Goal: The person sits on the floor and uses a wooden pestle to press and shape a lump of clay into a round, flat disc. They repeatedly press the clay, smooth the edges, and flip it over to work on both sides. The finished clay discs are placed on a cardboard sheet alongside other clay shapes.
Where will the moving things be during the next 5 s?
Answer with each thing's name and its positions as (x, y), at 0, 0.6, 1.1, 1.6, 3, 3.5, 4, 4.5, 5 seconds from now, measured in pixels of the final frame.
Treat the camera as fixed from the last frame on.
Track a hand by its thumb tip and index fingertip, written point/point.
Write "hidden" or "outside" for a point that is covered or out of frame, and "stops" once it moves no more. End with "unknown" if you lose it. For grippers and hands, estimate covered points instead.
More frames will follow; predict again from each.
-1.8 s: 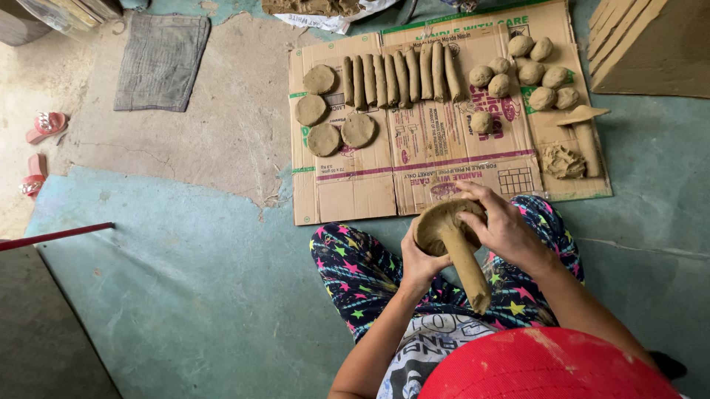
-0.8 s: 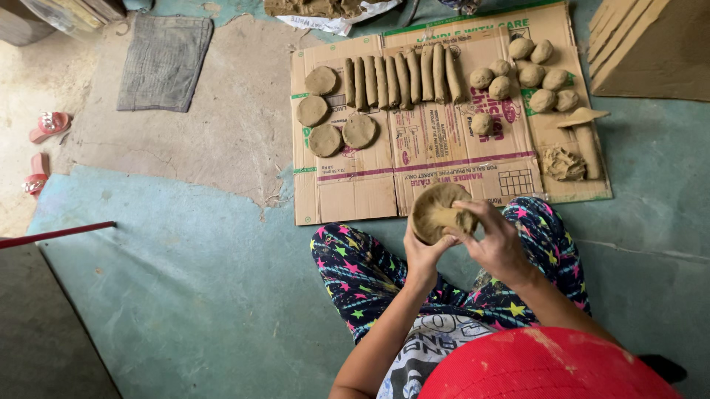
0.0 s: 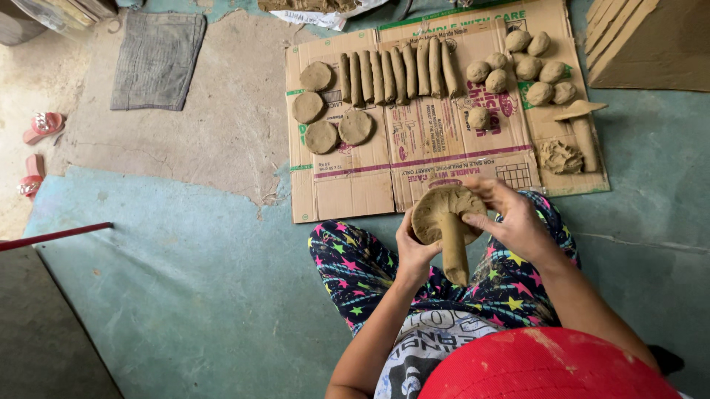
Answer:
mushroom-shaped clay piece (disc with stem): (449, 223) (453, 229) (450, 235) stops
left hand: (450, 239)/(433, 203) (459, 252)/(436, 205) (452, 254)/(437, 209) (456, 255)/(442, 212) (462, 256)/(443, 215) stops
right hand: (465, 217)/(464, 183) (471, 208)/(474, 185) (480, 240)/(456, 224) (500, 230)/(462, 231) (466, 226)/(473, 186) (466, 224)/(473, 189) (482, 248)/(460, 232) (488, 239)/(467, 217) (490, 237)/(460, 226)

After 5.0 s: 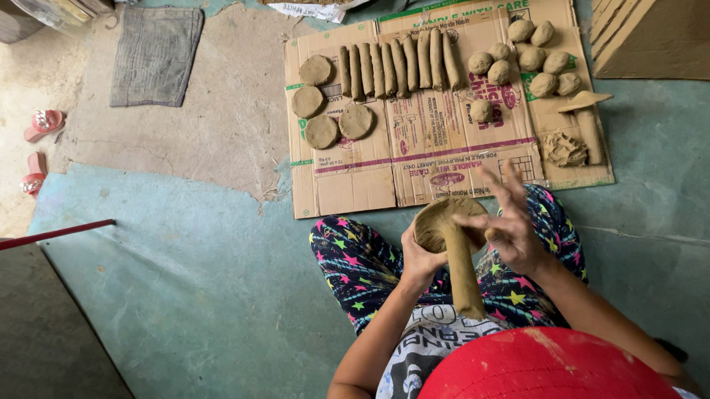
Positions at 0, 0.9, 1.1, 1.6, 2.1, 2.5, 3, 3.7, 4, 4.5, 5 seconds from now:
mushroom-shaped clay piece (disc with stem): (454, 235) (456, 233) (455, 232) (450, 227) (448, 225) (442, 222) (452, 207) (424, 212) (450, 234) (444, 241) (441, 232)
left hand: (463, 249)/(443, 205) (465, 249)/(445, 205) (466, 245)/(445, 204) (459, 243)/(437, 201) (460, 237)/(434, 200) (455, 234)/(426, 198) (441, 222)/(454, 179) (452, 224)/(447, 197) (468, 242)/(464, 208) (452, 255)/(447, 229) (454, 239)/(448, 212)
right hand: (491, 233)/(461, 222) (463, 218)/(468, 183) (465, 211)/(465, 191) (477, 190)/(474, 175) (468, 207)/(483, 188) (483, 196)/(483, 182) (455, 247)/(450, 223) (473, 232)/(482, 203) (455, 273)/(461, 214) (459, 280)/(455, 236) (457, 246)/(449, 229)

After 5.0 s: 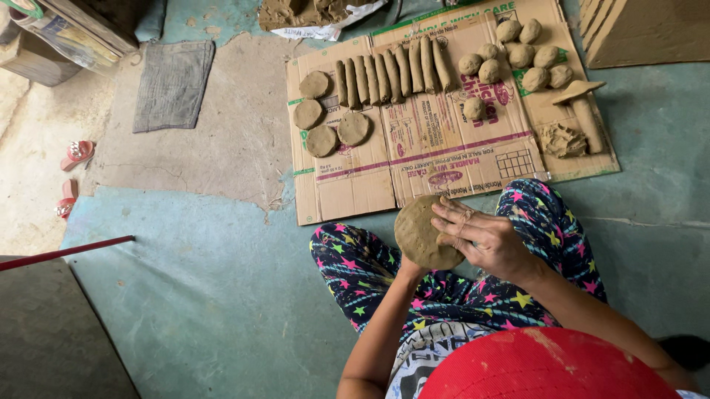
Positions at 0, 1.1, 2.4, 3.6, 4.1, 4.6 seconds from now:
mushroom-shaped clay piece (disc with stem): (432, 232) (428, 203) (437, 192) stops
left hand: (449, 242)/(441, 215) (443, 206)/(441, 183) (449, 198)/(446, 173) (450, 203)/(442, 178) (452, 201)/(444, 176) (443, 192)/(437, 171)
right hand: (442, 241)/(433, 224) (432, 210)/(424, 194) (444, 196)/(436, 179) (440, 198)/(431, 187) (438, 198)/(433, 178) (433, 199)/(426, 179)

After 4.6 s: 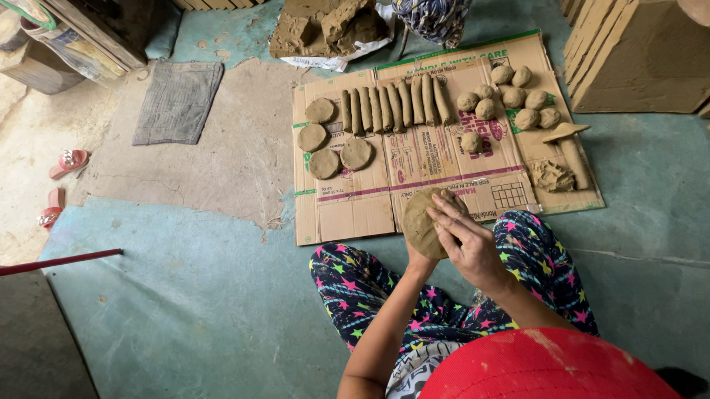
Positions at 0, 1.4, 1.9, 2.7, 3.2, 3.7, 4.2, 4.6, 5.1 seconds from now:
mushroom-shaped clay piece (disc with stem): (435, 223) (429, 228) (438, 240) (447, 250) (454, 256) (456, 256) (442, 243) stops
left hand: (441, 221)/(436, 201) (441, 222)/(435, 205) (452, 250)/(450, 218) (465, 262)/(467, 234) (467, 264)/(471, 239) (464, 272)/(469, 235) (462, 256)/(461, 224) (461, 260)/(458, 229) (464, 265)/(457, 228)
right hand: (435, 226)/(429, 206) (434, 219)/(442, 202) (447, 254)/(441, 215) (456, 265)/(442, 245) (466, 271)/(451, 250) (473, 276)/(457, 253) (445, 264)/(454, 208) (444, 258)/(441, 235) (446, 260)/(440, 235)

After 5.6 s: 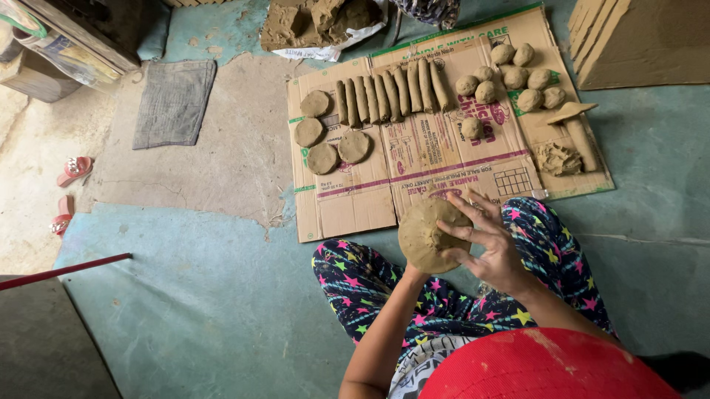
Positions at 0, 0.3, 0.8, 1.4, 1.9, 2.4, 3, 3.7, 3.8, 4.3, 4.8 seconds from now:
left hand: (457, 247)/(450, 217) (447, 241)/(444, 215) (441, 238)/(444, 219) (432, 232)/(440, 202) (455, 257)/(444, 221) (460, 251)/(453, 224) (456, 242)/(443, 215) (448, 238)/(436, 213) (445, 237)/(433, 213) (439, 236)/(439, 216) (463, 255)/(451, 223)
right hand: (444, 257)/(440, 228) (457, 230)/(462, 191) (480, 205)/(455, 203) (450, 264)/(451, 197) (451, 277)/(437, 220) (449, 237)/(442, 222) (435, 252)/(437, 215) (434, 236)/(434, 216) (435, 237)/(434, 217) (423, 250)/(437, 223) (439, 258)/(437, 227)

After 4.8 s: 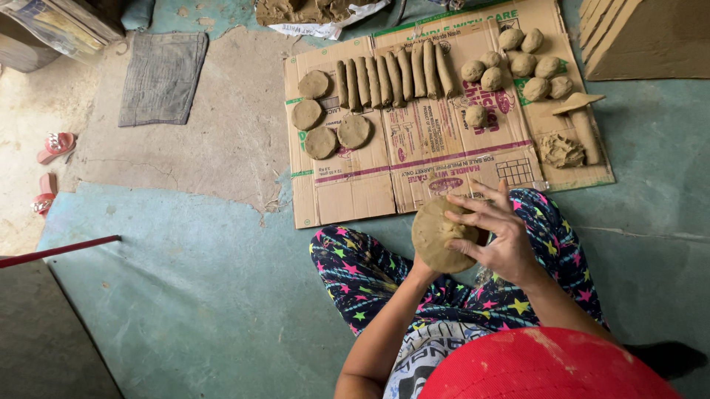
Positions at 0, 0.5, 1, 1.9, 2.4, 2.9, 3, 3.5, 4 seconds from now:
mushroom-shaped clay piece (disc with stem): (448, 234) (445, 232) (442, 234) (453, 241) (448, 230) (452, 235) (454, 233) (464, 223) (442, 227)
left hand: (468, 246)/(458, 212) (457, 233)/(465, 207) (426, 225)/(453, 205) (463, 240)/(464, 217) (453, 226)/(458, 210) (469, 240)/(456, 208) (467, 239)/(459, 208) (463, 239)/(461, 231) (430, 217)/(456, 223)
right hand: (447, 249)/(448, 217) (437, 250)/(459, 209) (444, 249)/(478, 205) (476, 236)/(486, 196) (470, 271)/(477, 222) (455, 239)/(452, 219) (460, 233)/(456, 217) (483, 211)/(487, 206) (510, 204)/(510, 186)

